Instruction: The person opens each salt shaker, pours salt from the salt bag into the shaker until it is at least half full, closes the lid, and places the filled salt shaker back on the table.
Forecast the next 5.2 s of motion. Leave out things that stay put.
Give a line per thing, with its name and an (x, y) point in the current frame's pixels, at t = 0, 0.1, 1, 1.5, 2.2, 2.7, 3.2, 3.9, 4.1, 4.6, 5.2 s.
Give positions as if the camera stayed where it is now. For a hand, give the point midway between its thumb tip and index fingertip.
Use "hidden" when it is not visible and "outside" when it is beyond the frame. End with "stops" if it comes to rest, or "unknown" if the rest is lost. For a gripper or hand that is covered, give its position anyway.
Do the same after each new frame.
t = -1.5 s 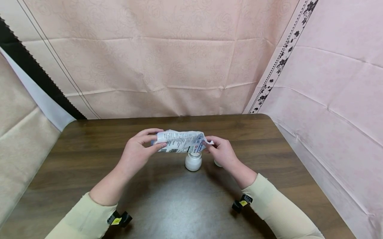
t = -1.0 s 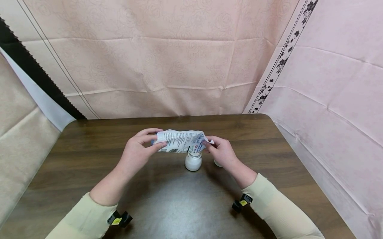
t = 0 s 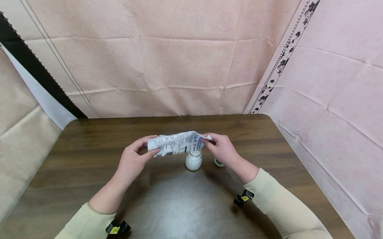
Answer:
white printed salt bag: (176, 143) (175, 144) (171, 148) (171, 149) (166, 149) (160, 150) stops
left hand: (157, 144) (157, 145) (158, 150) (161, 153) (162, 154) (158, 154) (155, 154) (147, 155) (154, 158) (179, 169) (188, 160)
right hand: (199, 141) (199, 141) (192, 139) (182, 135) (163, 135) (162, 137) (163, 138) (186, 133) (197, 136) (217, 152) (216, 157)

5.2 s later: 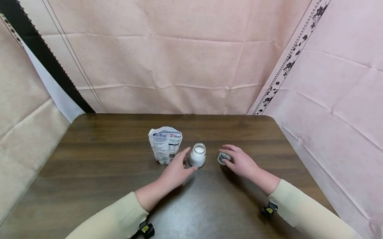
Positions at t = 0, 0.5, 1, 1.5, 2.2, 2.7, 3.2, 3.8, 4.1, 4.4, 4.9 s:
round salt shaker lid: (224, 158) (224, 158) (224, 158) (225, 153) (215, 143) (206, 145) (202, 145) stops
left hand: (192, 157) (197, 153) stops
right hand: (219, 155) (219, 156) (219, 156) (220, 151) (210, 140) (200, 145) (196, 145) stops

